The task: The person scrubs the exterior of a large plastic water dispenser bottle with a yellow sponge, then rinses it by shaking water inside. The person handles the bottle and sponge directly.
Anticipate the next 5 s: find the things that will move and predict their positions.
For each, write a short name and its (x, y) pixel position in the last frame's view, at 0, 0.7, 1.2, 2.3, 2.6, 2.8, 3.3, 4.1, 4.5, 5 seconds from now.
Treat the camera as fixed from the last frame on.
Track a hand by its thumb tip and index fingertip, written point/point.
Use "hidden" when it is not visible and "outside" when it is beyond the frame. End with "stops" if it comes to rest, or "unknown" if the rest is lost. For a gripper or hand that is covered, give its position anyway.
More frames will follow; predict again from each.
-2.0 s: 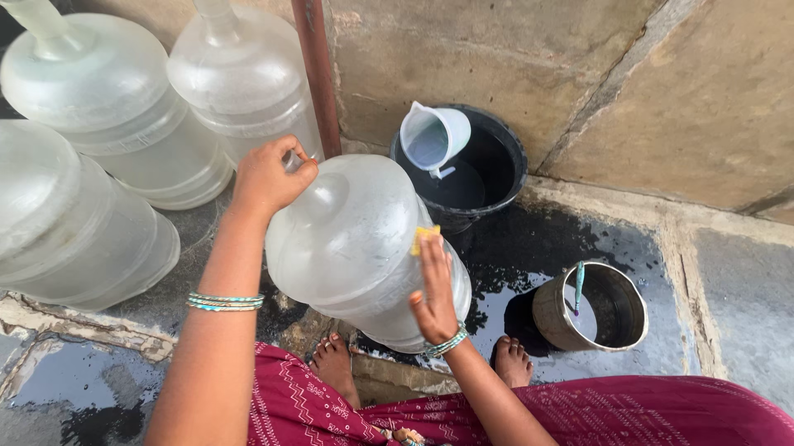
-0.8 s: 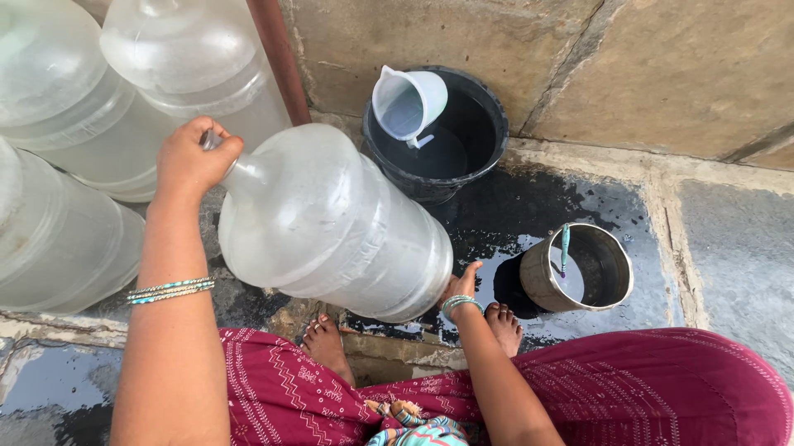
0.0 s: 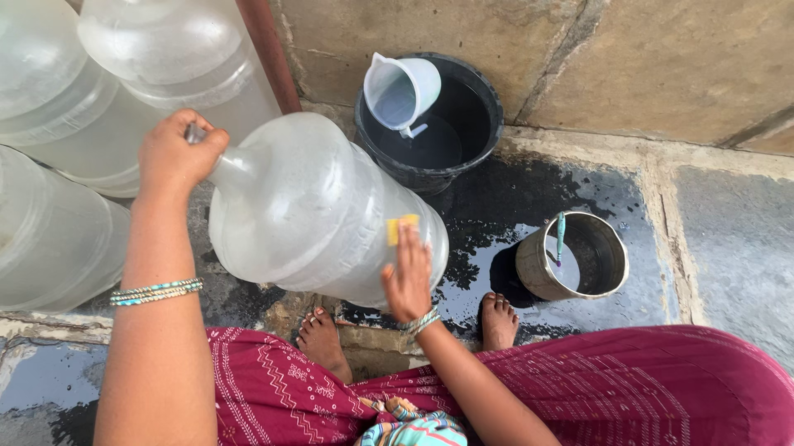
large clear plastic water bottle: (325, 211) (330, 206) (333, 214) (350, 215) (338, 211) (338, 209) (336, 214) (347, 229) (350, 216) (329, 210)
yellow sponge: (402, 229) (419, 227) (390, 211) (355, 260) (338, 252) (292, 209) (334, 248) (341, 171) (365, 234) (427, 241)
left hand: (220, 138)/(209, 139) (234, 129)/(220, 130) (247, 135)/(232, 131) (267, 123)/(248, 123) (249, 127)/(232, 126) (248, 120)/(233, 116) (258, 121)/(241, 121) (305, 124)/(291, 123) (282, 122)/(268, 119) (236, 126)/(222, 126)
right hand: (385, 263)/(405, 224) (395, 251)/(417, 220) (374, 245)/(390, 201) (316, 337)/(340, 268) (323, 325)/(314, 268) (284, 303)/(274, 236) (319, 314)/(320, 261) (336, 216)/(345, 168) (351, 285)/(355, 241) (394, 266)/(427, 237)

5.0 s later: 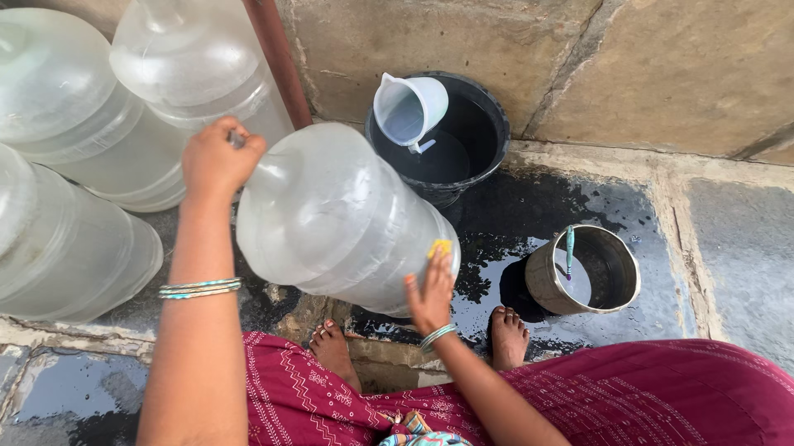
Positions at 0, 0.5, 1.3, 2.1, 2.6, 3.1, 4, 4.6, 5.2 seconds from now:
large clear plastic water bottle: (344, 219) (340, 216) (321, 236) (309, 234) (302, 233) (309, 230) (327, 233) (333, 224) (327, 221)
yellow sponge: (439, 250) (432, 252) (448, 257) (579, 242) hidden hidden (482, 235) (437, 239) (444, 252)
left hand: (257, 141)/(245, 141) (246, 147)/(235, 147) (203, 168)/(187, 179) (195, 161)/(174, 165) (181, 163)/(153, 160) (196, 154)/(171, 153) (208, 167)/(187, 173) (222, 148)/(199, 157) (206, 146)/(204, 152)
right hand: (406, 275)/(439, 247) (400, 270)/(431, 250) (436, 259)/(452, 251) (589, 228)/(592, 235) (579, 249)/(578, 254) (592, 246)/(588, 256) (482, 231)/(490, 229) (419, 249)/(446, 236) (430, 251)/(451, 247)

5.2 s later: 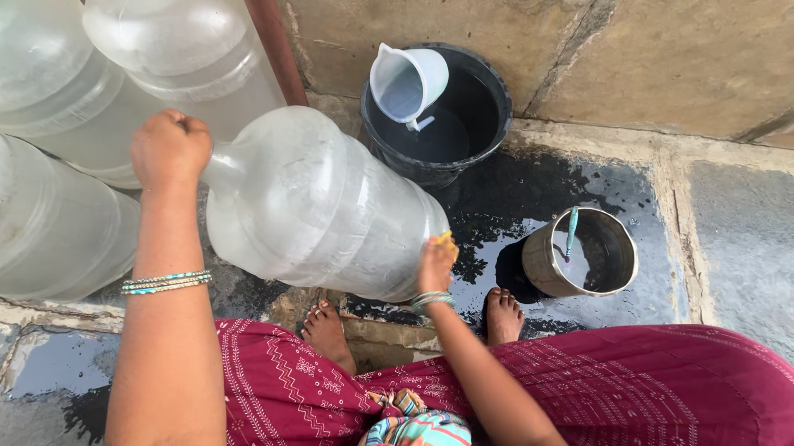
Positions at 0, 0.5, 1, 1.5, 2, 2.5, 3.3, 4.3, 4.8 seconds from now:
large clear plastic water bottle: (323, 204) (326, 209) (328, 204) (335, 208) (335, 208) (338, 211) (341, 212) (352, 226) (355, 242)
yellow sponge: (444, 238) (426, 234) (403, 230) (384, 204) (388, 252) (384, 253) (397, 203) (360, 128) (371, 202)
left hand: (190, 122)/(188, 128) (189, 126)/(188, 138) (196, 121)/(192, 129) (245, 127)/(226, 126) (259, 129)/(238, 123) (278, 127)/(259, 121) (280, 123)/(262, 117) (305, 121)/(289, 114) (365, 171)/(340, 134)
right hand: (430, 237)/(451, 232) (464, 246)/(444, 249) (381, 262)/(401, 228) (359, 258)/(380, 202) (362, 313)/(368, 252) (364, 314)/(369, 252) (371, 285)/(396, 215) (331, 186)/(349, 128) (361, 274)/(360, 217)

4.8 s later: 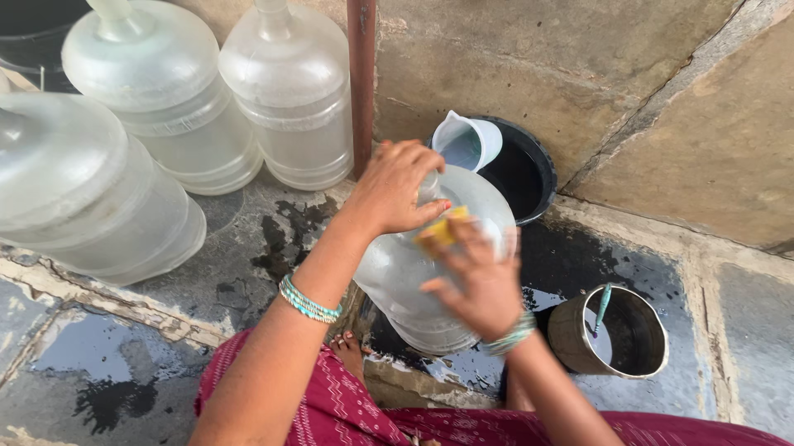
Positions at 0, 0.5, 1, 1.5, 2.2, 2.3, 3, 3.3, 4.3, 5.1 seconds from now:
large clear plastic water bottle: (428, 258) (413, 243) (395, 242) (388, 241) (397, 238) (397, 236) (390, 233) (384, 229) (373, 219) (350, 223)
yellow sponge: (442, 228) (388, 259) (376, 287) (410, 267) (377, 280) (413, 268) (459, 211) (415, 275) (446, 254) (446, 254)
left hand: (447, 201)/(434, 168) (428, 165)/(406, 158) (401, 145)/(382, 144) (384, 133)/(367, 128) (392, 133)/(377, 123) (395, 135)/(380, 126) (379, 135)/(362, 127) (352, 133)/(338, 126) (326, 129)/(306, 126) (283, 144)/(268, 144)
right hand: (423, 288)/(429, 239) (376, 347)/(380, 280) (369, 363)/(364, 302) (382, 331)/(398, 268) (361, 348)/(366, 291) (386, 322)/(396, 279) (430, 261)/(466, 209) (383, 323)/(416, 266) (429, 271)/(450, 249) (447, 258)/(451, 244)

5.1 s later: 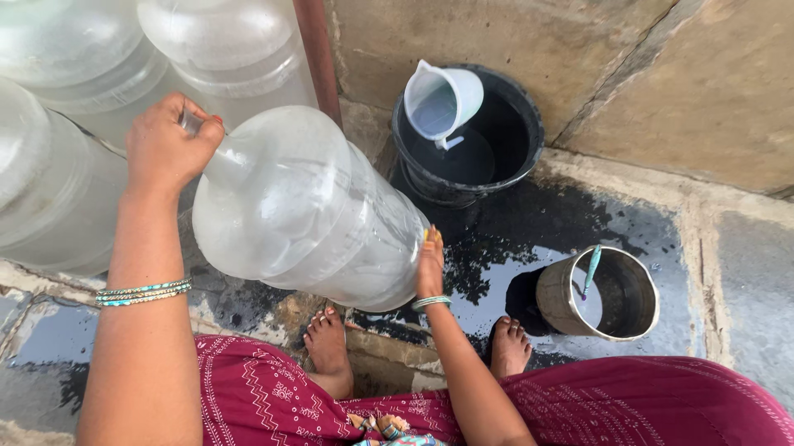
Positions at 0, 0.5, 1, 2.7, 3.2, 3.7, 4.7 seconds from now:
large clear plastic water bottle: (310, 211) (304, 217) (305, 205) hidden hidden (309, 196) (337, 225)
yellow sponge: (427, 233) (436, 246) (414, 234) (319, 160) (319, 160) (319, 160) (369, 244)
right hand: (426, 239)/(432, 222) (436, 249)/(429, 244) (406, 246)/(417, 226) (493, 217)/(499, 210) (504, 223)/(508, 214) (601, 233)/(606, 235) (339, 299)/(369, 236)

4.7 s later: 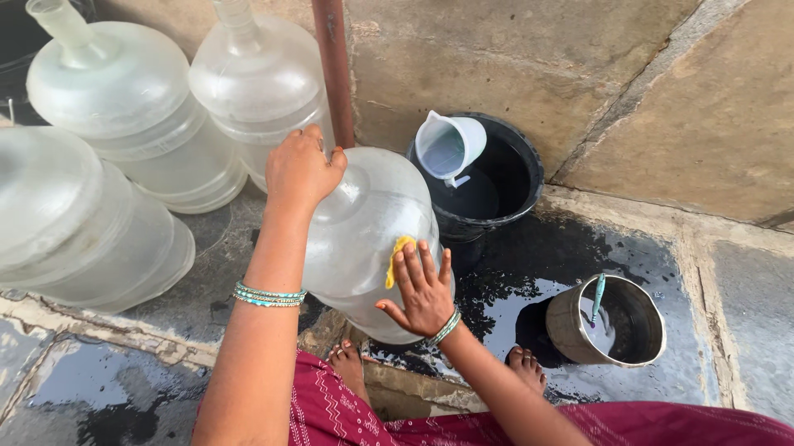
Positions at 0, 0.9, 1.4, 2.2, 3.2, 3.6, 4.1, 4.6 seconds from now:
large clear plastic water bottle: (372, 242) (371, 230) (354, 228) (381, 238) (380, 241) (379, 233) stops
yellow sponge: (399, 258) (406, 251) (417, 248) (433, 245) (479, 276) (430, 262) (433, 268) (436, 273)
left hand: (337, 152)/(317, 149) (310, 152)/(289, 153) (293, 147)/(274, 153) (327, 179)/(303, 166) (315, 181)/(286, 172) (317, 177)/(289, 168) (306, 178)/(279, 170) (311, 174)/(281, 163)
right hand: (373, 307)/(399, 251) (381, 310)/(414, 257) (476, 292)/(435, 292) (432, 288)/(444, 247) (506, 271)/(474, 274) (411, 307)/(432, 268) (499, 296)/(459, 294) (417, 306)/(441, 276)

